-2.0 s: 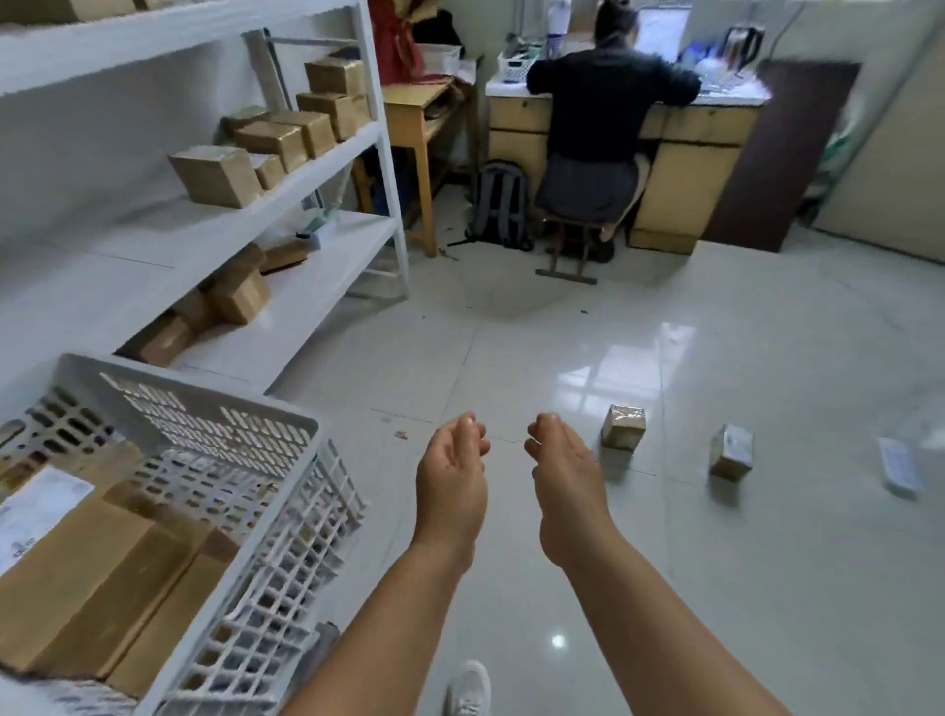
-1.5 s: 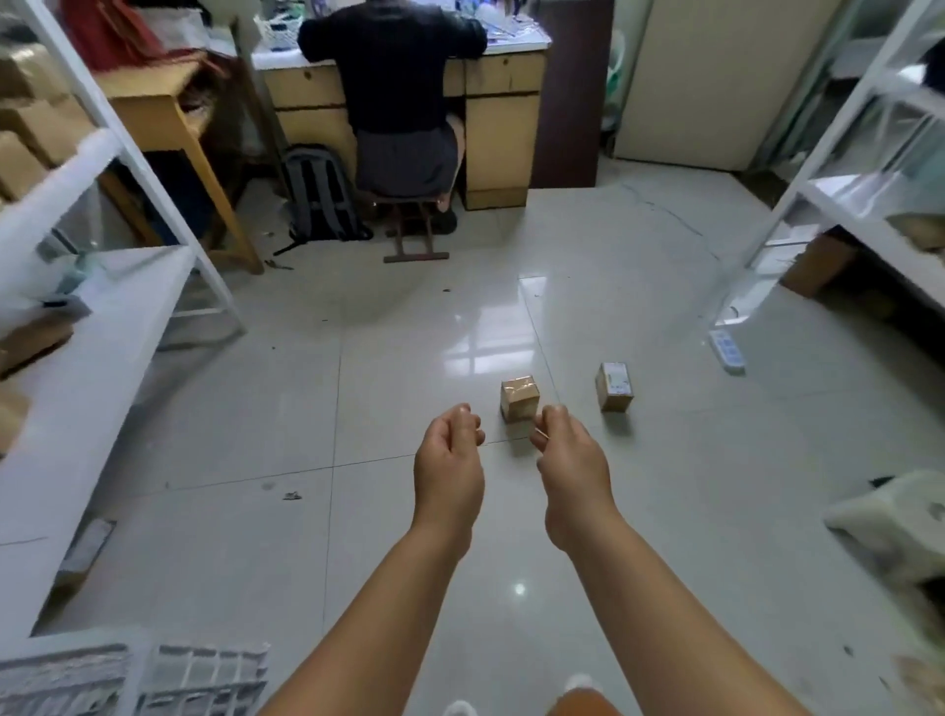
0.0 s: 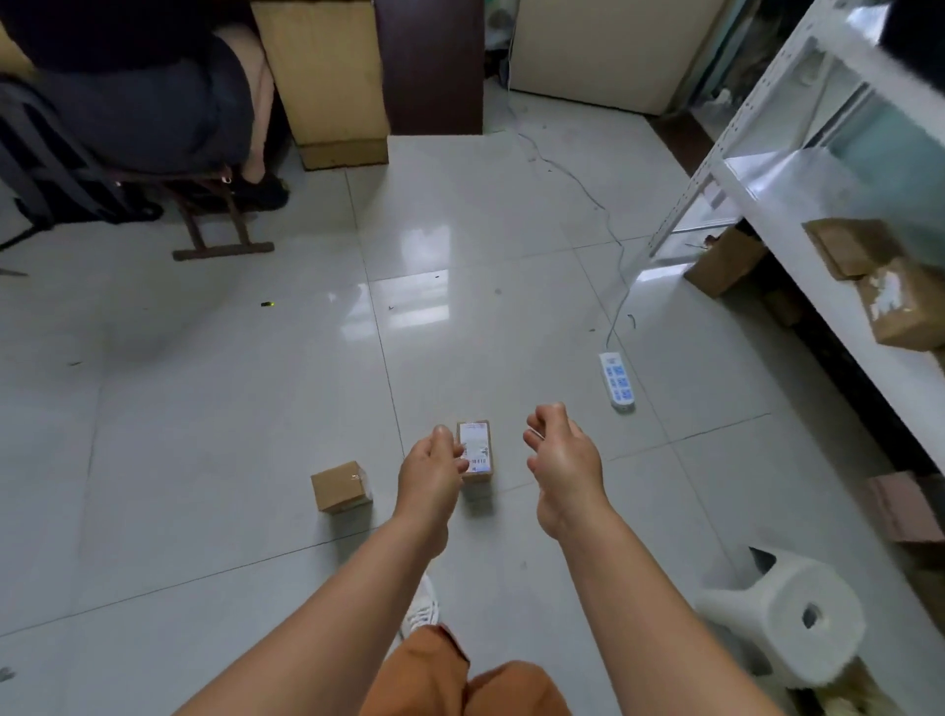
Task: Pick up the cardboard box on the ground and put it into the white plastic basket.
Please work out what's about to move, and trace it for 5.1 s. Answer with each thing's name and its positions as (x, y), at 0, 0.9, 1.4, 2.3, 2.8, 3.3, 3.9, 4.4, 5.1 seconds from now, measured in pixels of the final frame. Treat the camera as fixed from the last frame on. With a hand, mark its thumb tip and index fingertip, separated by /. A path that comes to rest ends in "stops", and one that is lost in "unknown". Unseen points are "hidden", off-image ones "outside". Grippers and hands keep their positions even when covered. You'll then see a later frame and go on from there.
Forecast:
cardboard box with large shipping label: (474, 450) (474, 450) (475, 452) (430, 390) (375, 335) (258, 364) outside hidden hidden
left hand: (444, 435)/(462, 458) (448, 449)/(450, 459) (457, 463)/(469, 468) (398, 401)/(390, 395) (275, 326)/(307, 346) (154, 411)/(158, 411) outside unknown
right hand: (543, 411)/(520, 420) (489, 389)/(485, 403) (464, 413)/(463, 412) (464, 353)/(453, 362) (409, 269)/(408, 300) (290, 277)/(302, 301) outside unknown

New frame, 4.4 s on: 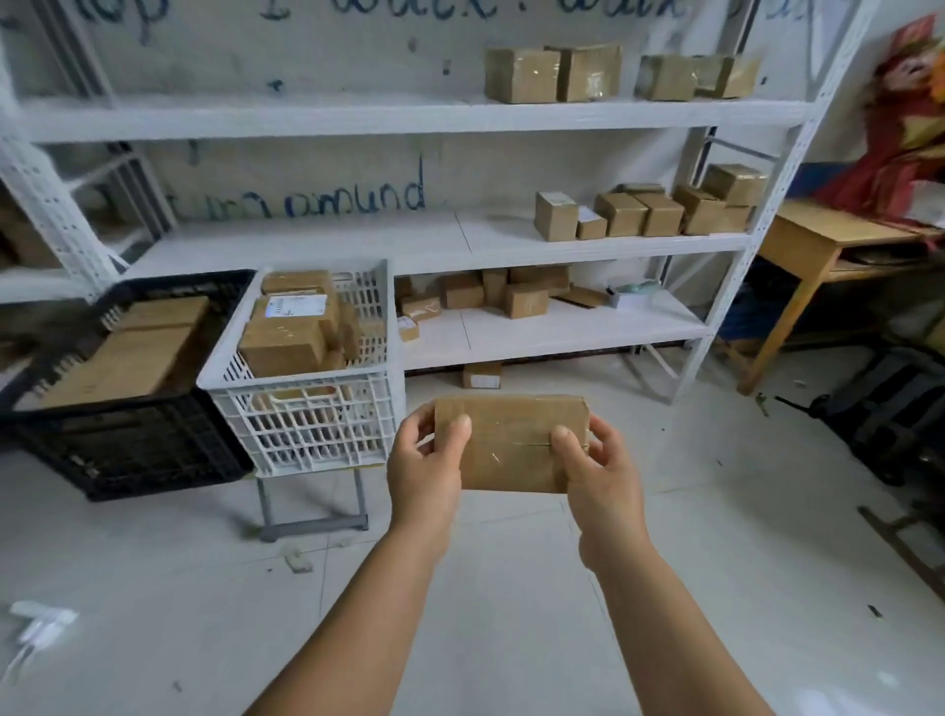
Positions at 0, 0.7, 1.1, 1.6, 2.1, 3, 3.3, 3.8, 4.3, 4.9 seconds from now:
cardboard box with large shipping label: (511, 443) (333, 341) (314, 301) (305, 355) (291, 378) (290, 380) (290, 379) (286, 387) stops
left hand: (464, 414)/(446, 398) (266, 319)/(260, 312) (265, 279)/(255, 274) (267, 336)/(256, 321) (244, 375)/(259, 342) (248, 371)/(274, 336) (251, 369)/(277, 333) (292, 299)/(292, 302) (353, 286)/(367, 297) (546, 409)/(558, 423)
right hand: (556, 426)/(573, 407) (363, 314)/(367, 304) (342, 279)/(338, 273) (321, 338)/(321, 336) (294, 361)/(307, 355) (289, 355)/(313, 348) (286, 346)/(314, 342) (319, 299)/(321, 318) (382, 292)/(366, 297) (604, 449)/(580, 443)

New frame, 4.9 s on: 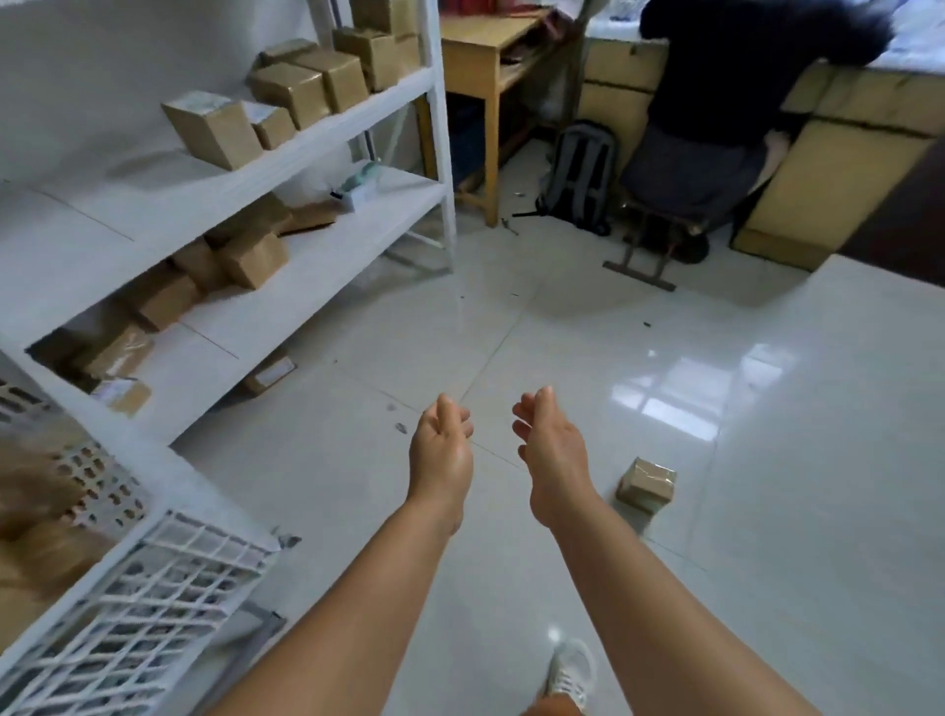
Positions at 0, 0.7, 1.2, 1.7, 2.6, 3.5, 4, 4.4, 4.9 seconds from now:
cardboard box with small label: (647, 486) (647, 486) (647, 486) (647, 486) (667, 441) (660, 280) (600, 271) (515, 289) (310, 335)
left hand: (448, 396)/(465, 398) (676, 379)/(668, 395) (669, 368)/(679, 382) (651, 427)/(642, 440) (666, 392)/(657, 403) (638, 244)/(629, 254) (576, 244)/(549, 233) (478, 262)/(459, 270) (237, 327)/(189, 320)
right hand: (541, 392)/(510, 404) (802, 419)/(764, 427) (765, 406)/(744, 412) (715, 451)/(702, 462) (705, 421)/(686, 428) (727, 229)/(704, 249) (661, 209)/(643, 231) (561, 217)/(550, 234) (348, 270)/(339, 268)

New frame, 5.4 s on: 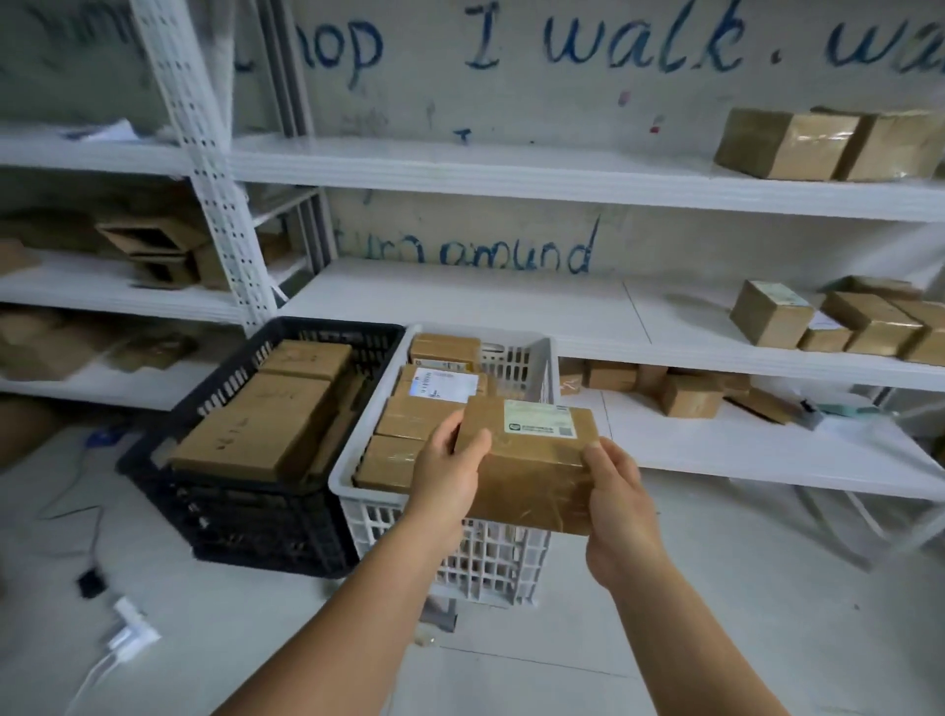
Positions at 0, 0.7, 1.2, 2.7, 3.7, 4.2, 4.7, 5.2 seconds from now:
cardboard box with small label: (529, 464) (474, 411) (503, 418) (512, 448) (496, 452) stops
left hand: (485, 426)/(464, 401) (469, 375)/(454, 354) (527, 387)/(531, 375) (501, 422)/(508, 429) (396, 467)/(424, 417) (389, 455)/(424, 408) (407, 472)/(425, 413) (419, 481)/(426, 414)
right hand: (587, 446)/(584, 436) (496, 405)/(510, 410) (522, 426)/(507, 439) (511, 460)/(511, 474) (433, 420)/(433, 434) (466, 373)/(486, 388) (479, 385)/(479, 389) (467, 376)/(480, 394)

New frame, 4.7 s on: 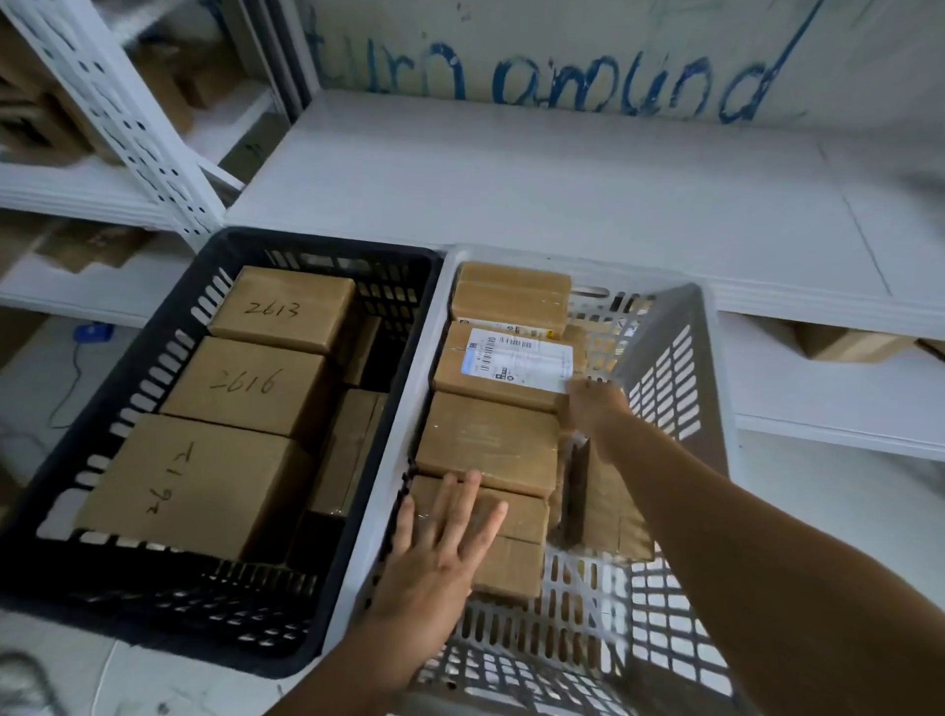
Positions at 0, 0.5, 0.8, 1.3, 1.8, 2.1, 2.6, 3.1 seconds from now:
left hand: (461, 561)/(496, 491) (483, 589)/(498, 495) (490, 604)/(495, 499) (501, 570)/(459, 470) (302, 556)/(261, 444) (187, 574)/(199, 463) (188, 539)/(232, 454) (189, 533)/(235, 455)
right hand: (582, 393)/(576, 389) (562, 379)/(576, 393) (563, 382)/(591, 389) (530, 369)/(570, 360) (309, 404)/(365, 386) (266, 450)/(314, 469) (251, 453)/(248, 485) (303, 477)/(264, 506)

